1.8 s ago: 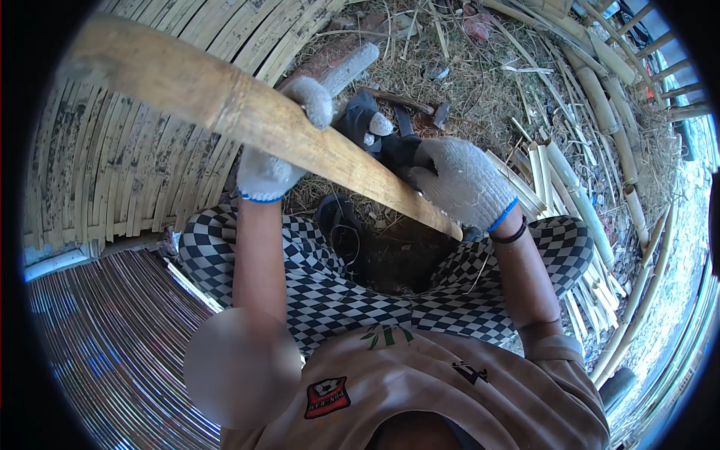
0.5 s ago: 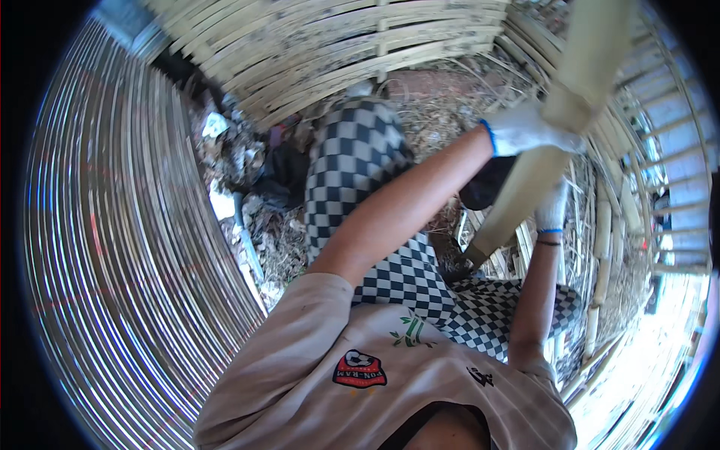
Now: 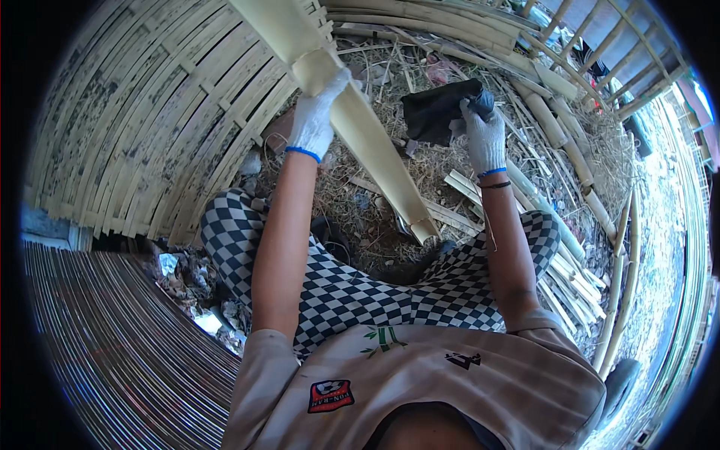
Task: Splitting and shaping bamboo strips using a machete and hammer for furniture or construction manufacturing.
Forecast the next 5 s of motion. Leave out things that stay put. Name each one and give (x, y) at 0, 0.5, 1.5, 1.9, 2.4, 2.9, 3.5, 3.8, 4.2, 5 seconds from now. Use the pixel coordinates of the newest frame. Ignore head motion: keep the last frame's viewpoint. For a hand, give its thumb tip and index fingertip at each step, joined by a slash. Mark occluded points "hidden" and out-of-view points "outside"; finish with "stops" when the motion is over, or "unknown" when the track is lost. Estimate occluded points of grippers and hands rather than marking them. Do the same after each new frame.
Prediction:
wide split bamboo half-pole: (349, 112) (351, 102) (350, 82) (357, 51) outside outside (566, 41) (541, 2) outside outside
dark cloth: (439, 110) (424, 56) (181, 296) stops
machete: (401, 222) (401, 222) (401, 222) (401, 222) (401, 222) (401, 222) (401, 222) (401, 222) (401, 222) (387, 180)
left hand: (348, 74)/(347, 76) (352, 70)/(341, 65) (372, 67)/(356, 65) (396, 60)/(383, 48) outside unknown
right hand: (462, 102)/(459, 106) (461, 13)/(443, 16) (166, 253)/(172, 237) (351, 26)/(361, 10) (421, 43)/(427, 26) (474, 130)/(475, 136) (637, 79)/(624, 58) outside outside (384, 208)/(396, 199)

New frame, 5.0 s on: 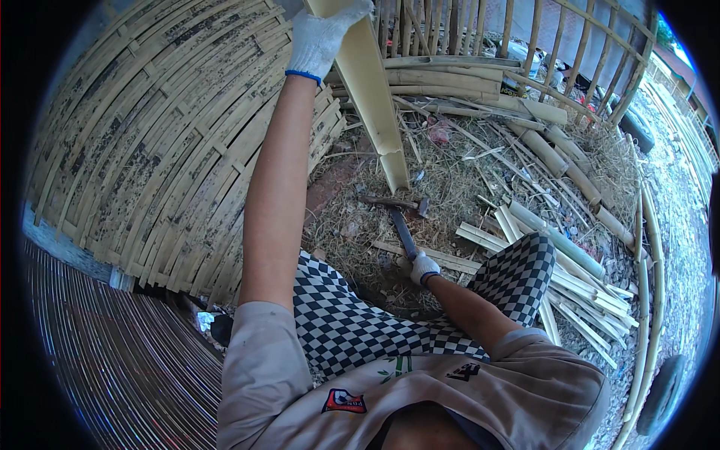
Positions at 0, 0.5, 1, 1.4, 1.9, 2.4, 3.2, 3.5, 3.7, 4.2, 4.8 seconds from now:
wide split bamboo half-pole: (358, 62) (334, 57) (371, 11) (393, 5) (397, 9) (409, 20) (420, 24) (420, 29) (418, 28) (409, 32) (412, 25)
machete: (406, 238) (406, 235) hidden hidden hidden hidden hidden hidden hidden outside outside
left hand: (362, 3)/(351, 0) outside (392, 16)/(366, 11) (415, 20)/(388, 12) (420, 23)/(394, 15) (429, 41)/(403, 29) (431, 61)/(411, 52) (431, 61)/(411, 57) (431, 62)/(409, 52) (420, 64)/(401, 51) (436, 56)/(418, 51)
right hand: (408, 265)/(419, 256) (406, 249)/(408, 259) outside outside outside outside outside outside outside outside unknown

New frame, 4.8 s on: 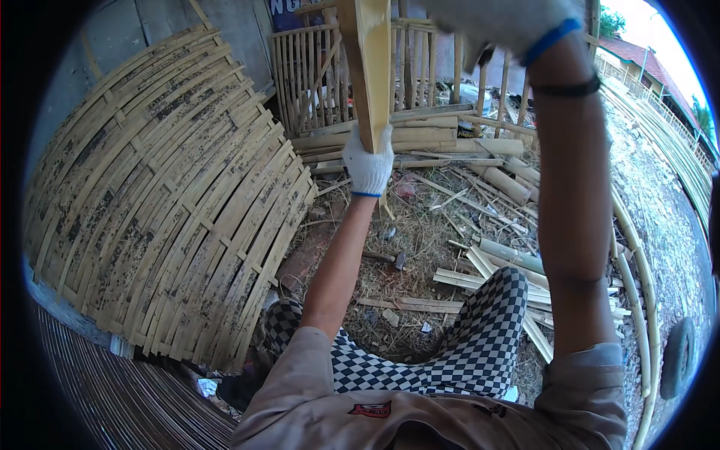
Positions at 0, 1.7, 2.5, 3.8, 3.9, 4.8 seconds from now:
wide split bamboo half-pole: (372, 96) (454, 86) (411, 109) (355, 166) (346, 163) (317, 142)
machete: (481, 56) (584, 100) (419, 73) (368, 96) (349, 95) (295, 75)
left hand: (396, 124)/(380, 120) (472, 106)/(456, 97) (441, 164)/(422, 148) (370, 195)/(365, 186) (365, 198)/(358, 189) (332, 181)/(311, 168)
right hand: outside (518, 48)/(518, 32) (443, 117)/(453, 103) (361, 112)/(373, 112) (352, 117)/(364, 121) (317, 100)/(332, 96)

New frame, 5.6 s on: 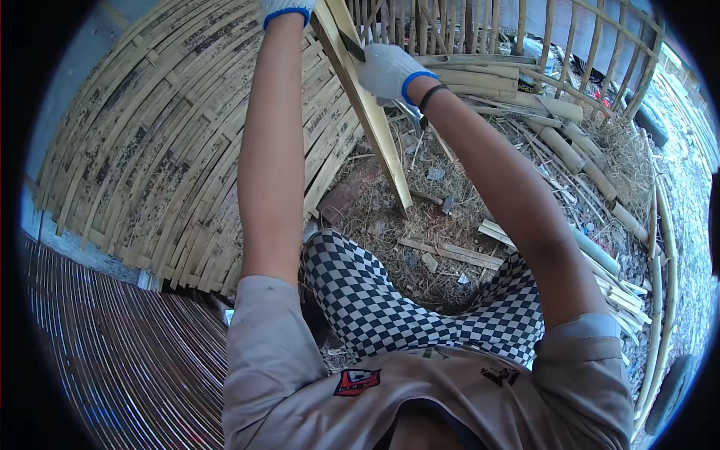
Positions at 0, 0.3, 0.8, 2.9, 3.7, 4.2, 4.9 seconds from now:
wide split bamboo half-pole: (358, 90) (369, 84) (396, 92) (368, 92) (360, 95) (364, 120) (351, 133)
machete: (353, 47) (366, 40) hidden (394, 160) (383, 132) (389, 144) (397, 164)
left hand: outside outside outside outside outside outside (328, 96)/(325, 88)
right hand: (358, 71)/(372, 79) (362, 61)/(374, 82) (411, 40)/(421, 42) (383, 170)/(389, 166) (390, 155)/(399, 149) (400, 169)/(406, 158) (409, 182)/(410, 176)

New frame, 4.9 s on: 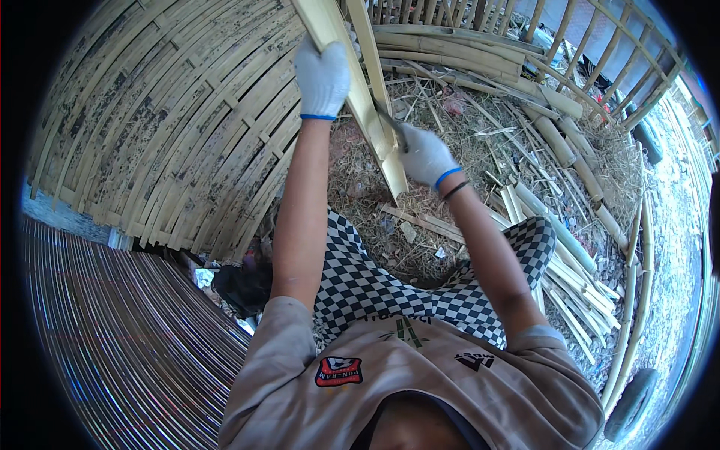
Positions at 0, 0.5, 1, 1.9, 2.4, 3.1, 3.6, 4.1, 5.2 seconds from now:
wide split bamboo half-pole: (351, 84) (367, 72) (379, 86) (366, 94) (361, 62) (370, 69) (361, 88) (380, 72) (372, 94)
machete: (393, 126) (399, 131) (400, 69) (399, 134) (390, 139) (389, 127) (403, 126) (395, 55) (405, 145)
left hand: (333, 43)/(331, 35) (378, 43)/(370, 35) outside (358, 37)/(357, 43) (364, 49)/(355, 41) (394, 66)/(366, 60) (358, 46)/(352, 46) outside outside
right hand: (403, 146)/(404, 140) (397, 154)/(409, 143) (405, 97)/(412, 84) (410, 156)/(416, 147) (384, 157)/(396, 150) (404, 158)/(406, 144) (413, 149)/(413, 137) (398, 97)/(410, 80) (403, 87)/(405, 68)

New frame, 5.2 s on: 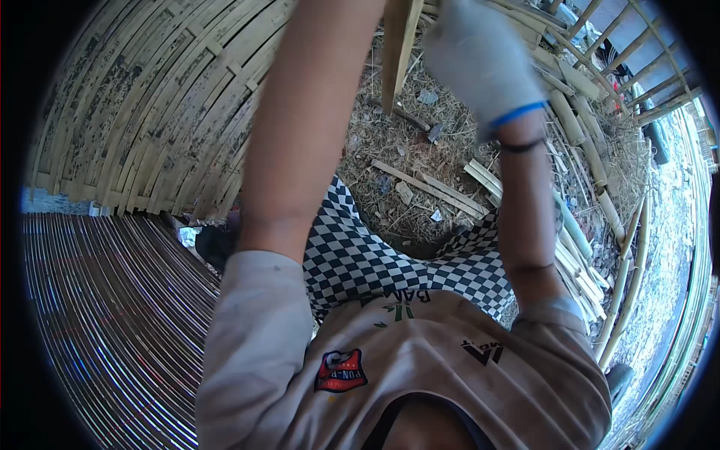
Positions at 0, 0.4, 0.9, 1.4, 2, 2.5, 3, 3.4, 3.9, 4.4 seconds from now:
wide split bamboo half-pole: (398, 39) (459, 32) (383, 35) (358, 42) (375, 46) (391, 42) (381, 37) (360, 18) outside outside
machete: (427, 101) (424, 120) (402, 129) (387, 128) (408, 115) (415, 146) (426, 156) (423, 125) (431, 138) (450, 129)
narrow bamboo strip: hidden hidden (410, 39) (381, 51) (409, 53) (426, 52) (525, 134) stops
left hand: outside (467, 52)/(430, 15) (406, 30)/(396, 23) (372, 31)/(363, 21) (395, 28)/(390, 19) (413, 23)/(408, 15) (401, 27)/(398, 16) (373, 9)/(375, 6) outside outside
right hand: (438, 36)/(442, 16) (425, 148)/(432, 137) (398, 148)/(409, 140) (380, 139)/(383, 148) (412, 138)/(414, 137) (411, 159)/(418, 165) (422, 165)/(428, 170) (423, 152)/(425, 159) (427, 155)/(429, 171) (442, 150)/(441, 150)

